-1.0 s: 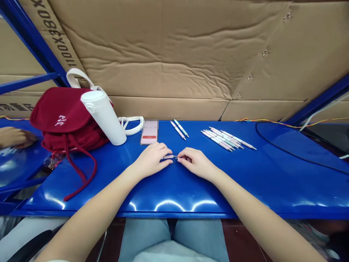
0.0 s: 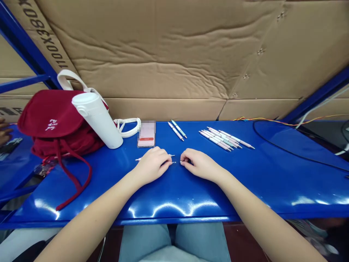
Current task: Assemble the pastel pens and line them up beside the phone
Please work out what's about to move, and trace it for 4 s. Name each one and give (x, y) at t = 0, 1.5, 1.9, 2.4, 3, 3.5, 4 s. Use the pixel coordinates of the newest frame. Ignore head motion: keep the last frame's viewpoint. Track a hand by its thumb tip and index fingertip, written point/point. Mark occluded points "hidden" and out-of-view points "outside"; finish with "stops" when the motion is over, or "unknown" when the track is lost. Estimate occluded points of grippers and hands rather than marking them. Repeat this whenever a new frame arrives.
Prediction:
pastel pink pen: (155, 157) (167, 157) (168, 158) (166, 155) (167, 155) stops
small pen tip: (182, 162) (181, 163) (181, 163) (185, 155) (183, 151) (180, 155) (180, 155)
left hand: (171, 162)/(171, 164) (163, 158)/(163, 158) (163, 159)/(163, 158) (161, 156)/(161, 157) (162, 156)/(163, 156) stops
right hand: (183, 162)/(182, 163) (185, 155)/(183, 156) (181, 159)/(179, 153) (186, 156)/(184, 156) (182, 153)/(183, 150) (182, 156)/(181, 154) (180, 156)/(180, 155)

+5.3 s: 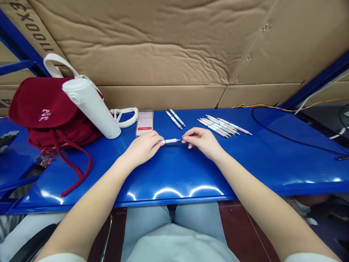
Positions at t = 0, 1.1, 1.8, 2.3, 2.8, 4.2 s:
pastel pink pen: (168, 141) (169, 141) (171, 142) (170, 142) (171, 142) (174, 128)
right hand: (183, 138)/(184, 138) (181, 140)/(181, 138) (179, 139)/(180, 139) (179, 142)/(180, 146) (179, 144)/(179, 145) (180, 137)/(185, 142)

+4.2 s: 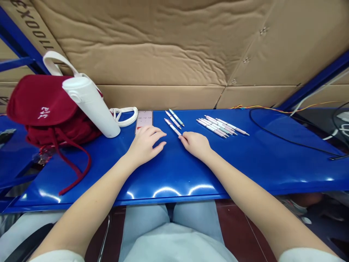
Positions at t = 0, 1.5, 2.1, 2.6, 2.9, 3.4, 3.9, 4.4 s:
left hand: (164, 142)/(166, 136) (167, 141)/(166, 141) (169, 145)/(167, 144) (168, 145)/(167, 145) (167, 144)/(167, 144) (167, 144)/(166, 143) (166, 143)/(165, 142) (168, 145)/(168, 140)
right hand: (179, 137)/(184, 142) (179, 140)/(177, 144) (178, 144)/(178, 149) (179, 141)/(179, 150) (177, 142)/(178, 147) (176, 144)/(177, 143) (178, 143)/(177, 143) (175, 147)/(178, 142)

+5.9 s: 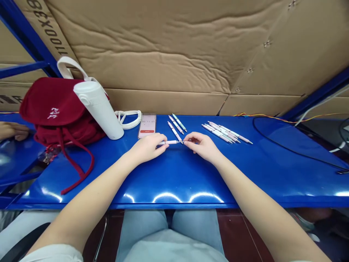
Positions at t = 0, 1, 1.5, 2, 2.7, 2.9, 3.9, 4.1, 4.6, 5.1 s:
pastel pink pen: (167, 143) (168, 143) (169, 145) (169, 144) (171, 148) (171, 146) (172, 148) stops
left hand: (168, 146)/(167, 144) (166, 146)/(166, 144) (167, 148)/(168, 145) (167, 147)/(167, 145) (168, 150)/(168, 149) stops
right hand: (185, 143)/(185, 143) (182, 145)/(183, 145) (180, 146)/(179, 145) (181, 146)/(182, 143) (180, 144)/(180, 151) (179, 148)/(178, 148) (178, 148)/(179, 150) (178, 148)/(178, 150) (177, 151)/(177, 149) (179, 149)/(178, 155)

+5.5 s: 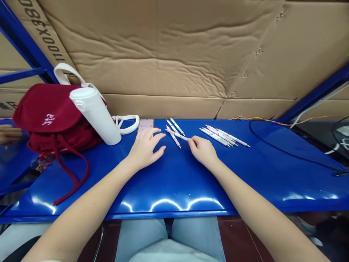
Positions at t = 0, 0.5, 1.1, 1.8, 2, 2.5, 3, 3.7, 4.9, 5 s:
pastel pink pen: hidden (215, 137) (212, 138) (174, 152) (173, 151) stops
left hand: (163, 146)/(165, 135) (164, 149)/(164, 147) (164, 149)/(164, 147) (171, 154)/(169, 153) (168, 153)/(168, 151) stops
right hand: (189, 139)/(190, 146) (181, 148)/(185, 155) (219, 142)/(221, 143) (176, 153)/(177, 157) (180, 150)/(182, 160) (179, 152)/(180, 156) (180, 151)/(181, 156) (179, 154)/(180, 153) (188, 152)/(185, 153) (189, 152)/(186, 153)

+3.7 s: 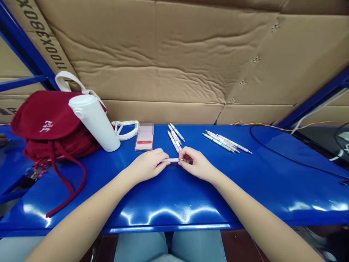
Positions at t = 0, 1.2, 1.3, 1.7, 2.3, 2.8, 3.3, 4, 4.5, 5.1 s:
pastel pink pen: (171, 160) (171, 159) (171, 159) (169, 158) (162, 161) (163, 162) (164, 164) (162, 166) (166, 161) (167, 162)
left hand: (168, 162)/(169, 162) (167, 160)/(168, 161) (167, 161)/(167, 160) (166, 161)/(167, 159) (161, 163)/(158, 161) (173, 167)/(172, 168) (171, 164)/(169, 165) (162, 168)/(155, 167) (164, 162)/(160, 162) (165, 163)/(162, 162)
right hand: (179, 162)/(180, 161) (188, 159)/(185, 161) (189, 159)/(186, 160) (186, 155)/(184, 155) (180, 164)/(178, 163) (176, 166)/(174, 167) (177, 164)/(174, 160) (184, 161)/(182, 163) (184, 160)/(181, 161) (178, 160)/(174, 159)

